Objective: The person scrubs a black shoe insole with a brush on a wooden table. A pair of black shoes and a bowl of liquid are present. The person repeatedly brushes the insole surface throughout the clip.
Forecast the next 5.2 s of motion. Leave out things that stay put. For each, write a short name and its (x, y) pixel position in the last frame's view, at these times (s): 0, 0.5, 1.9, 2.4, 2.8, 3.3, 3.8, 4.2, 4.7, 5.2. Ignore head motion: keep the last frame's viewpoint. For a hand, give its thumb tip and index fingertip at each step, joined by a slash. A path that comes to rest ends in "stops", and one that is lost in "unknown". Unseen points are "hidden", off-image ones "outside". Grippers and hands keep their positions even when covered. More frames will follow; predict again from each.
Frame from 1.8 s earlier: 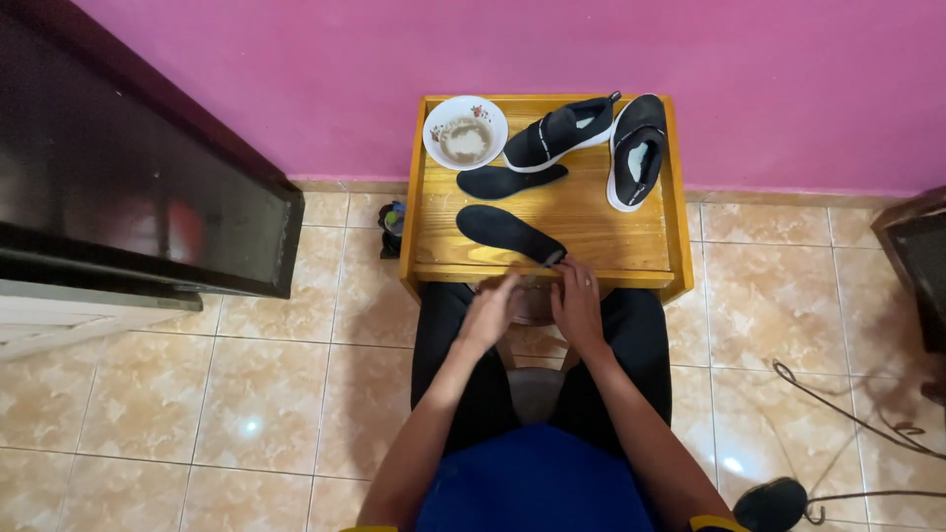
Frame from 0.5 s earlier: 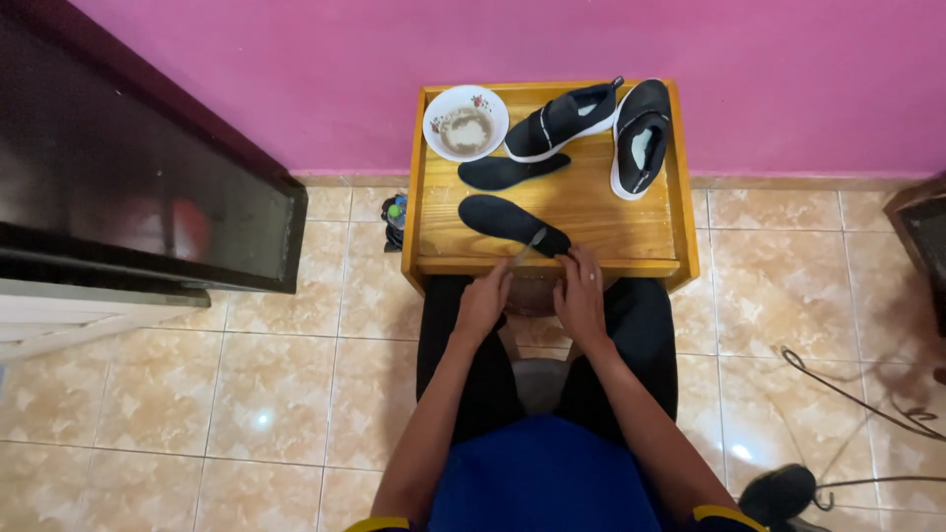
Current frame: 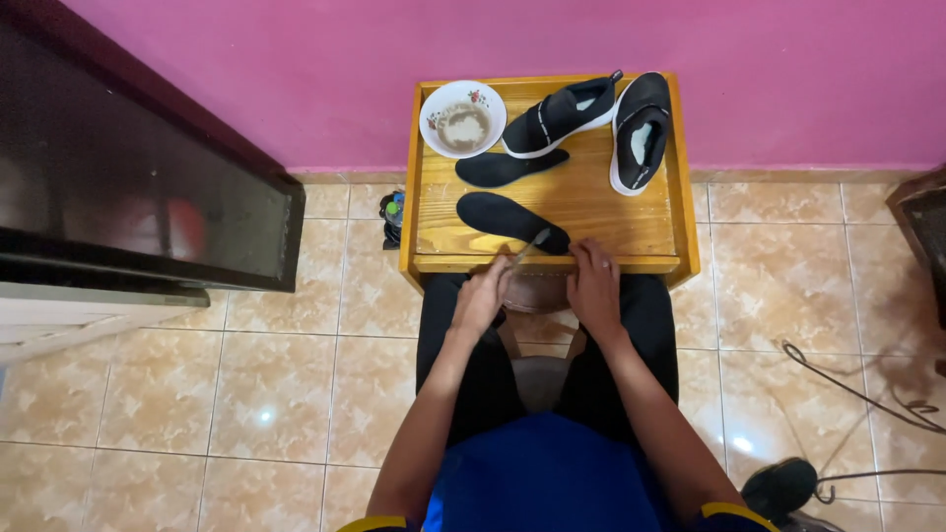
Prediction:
small toothbrush-style brush: (526, 250) (527, 250) (524, 246) (528, 246) (539, 249) (501, 224) (521, 240) (481, 229) (509, 243) (486, 236)
left hand: (507, 273)/(511, 268) (510, 272)/(512, 269) (506, 275)/(514, 263) (517, 276)/(523, 263) (526, 272)/(529, 262) (493, 254)/(496, 244) (509, 269)/(516, 254) (473, 256)/(471, 237) (496, 272)/(505, 258) (476, 265)/(482, 248)
right hand: (573, 270)/(571, 246) (577, 271)/(569, 246) (571, 275)/(559, 246) (567, 276)/(559, 246) (553, 281)/(544, 251) stops

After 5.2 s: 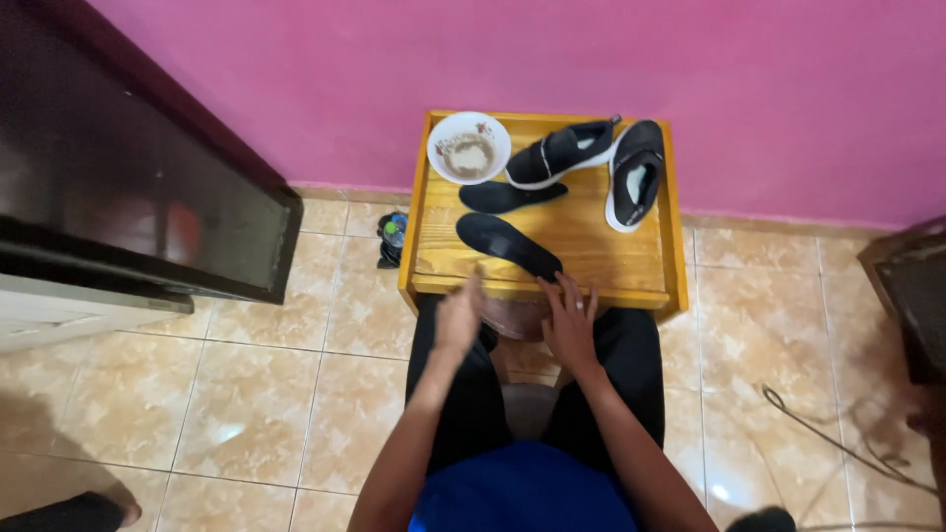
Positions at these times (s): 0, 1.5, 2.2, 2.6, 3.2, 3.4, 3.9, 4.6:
small toothbrush-style brush: (486, 262) (461, 247) (475, 262) (482, 261) (491, 260) (477, 248) (466, 237) (447, 251)
left hand: (474, 289)/(481, 273) (459, 270)/(455, 257) (466, 289)/(470, 269) (472, 289)/(476, 279) (484, 287)/(490, 272) (470, 271)/(476, 260) (462, 259)/(461, 253) (447, 279)/(447, 261)

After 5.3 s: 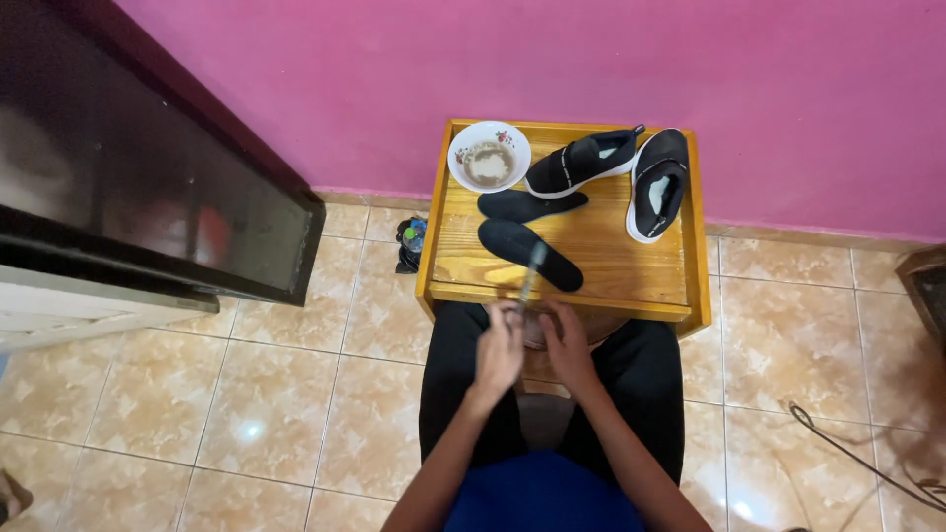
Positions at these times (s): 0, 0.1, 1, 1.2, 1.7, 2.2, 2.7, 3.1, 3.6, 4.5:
small toothbrush-style brush: (529, 281) (559, 286) (579, 307) (563, 299) (567, 278) (526, 281) (545, 276) (549, 268) (539, 290) (564, 283)
black shoe insole: (529, 253) (529, 253) (521, 240) (537, 252) (551, 254) stops
left hand: (517, 320)/(515, 306) (541, 333)/(538, 320) (473, 259)/(469, 260) (490, 272)/(491, 275) (507, 288)/(500, 269) (508, 298)/(503, 276) (508, 302)/(504, 277) (509, 305)/(503, 276) (512, 306)/(503, 280) (514, 308)/(509, 283)
right hand: (545, 310)/(539, 298) (548, 308)/(537, 304) (587, 336)/(588, 325) (574, 324)/(570, 309) (575, 304)/(581, 282) (542, 303)/(539, 312) (546, 293)/(545, 289) (561, 289)/(554, 279) (556, 314)/(550, 303) (579, 304)/(570, 298)

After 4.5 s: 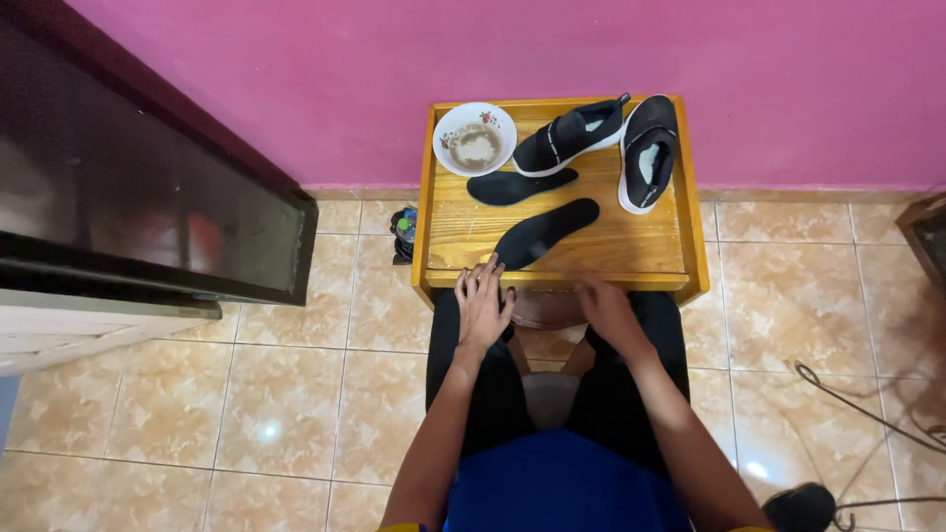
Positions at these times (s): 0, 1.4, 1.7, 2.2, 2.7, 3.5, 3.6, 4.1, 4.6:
small toothbrush-style brush: (559, 262) (577, 261) (578, 259) (566, 260) (570, 250) (571, 245) (610, 228) (586, 237) (556, 242)
right hand: (575, 282)/(566, 277) (592, 281)/(584, 276) (588, 277)/(583, 275) (575, 275)/(571, 266) (580, 268)/(573, 273) (591, 270)/(585, 252) (624, 246)/(622, 231) (598, 261)/(595, 248) (573, 263)/(568, 249)

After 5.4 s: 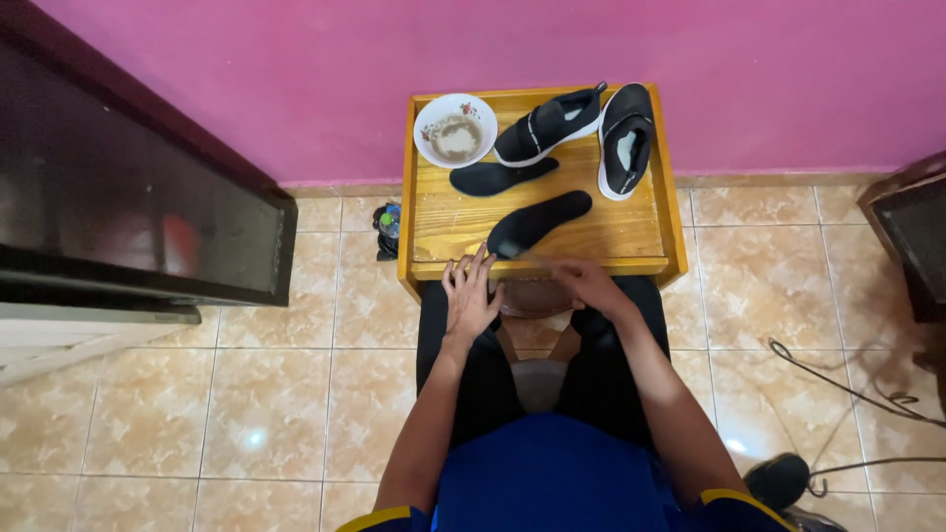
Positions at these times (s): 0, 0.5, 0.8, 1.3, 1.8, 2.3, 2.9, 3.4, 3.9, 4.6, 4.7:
small toothbrush-style brush: (532, 260) (547, 251) (572, 235) (565, 245) (557, 252) (552, 265) (573, 242) (570, 241) (536, 246) stops
right hand: (552, 267)/(545, 260) (562, 270)/(559, 262) (592, 254)/(585, 244) (581, 267)/(577, 259) (575, 268)/(567, 269) (575, 279)/(564, 267) (587, 262)/(581, 257) (585, 262)/(583, 261) (554, 265)/(544, 249) (548, 257)/(553, 259) (544, 264)/(545, 260)

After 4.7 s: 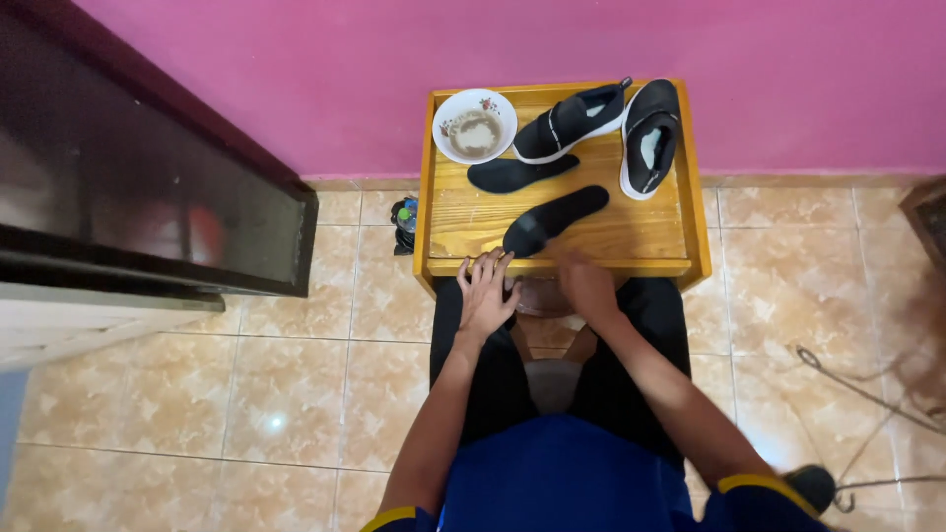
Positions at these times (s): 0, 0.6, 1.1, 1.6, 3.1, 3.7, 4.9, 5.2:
small toothbrush-style brush: (548, 241) (583, 240) (564, 239) (555, 236) (548, 261) (561, 253) (564, 256) (546, 257)
right hand: (556, 264)/(557, 260) (600, 269)/(590, 246) (574, 268)/(565, 254) (563, 258)/(564, 263) (574, 283)/(557, 264) (585, 278)/(579, 282) (577, 284)/(575, 280) (569, 263)/(568, 260)

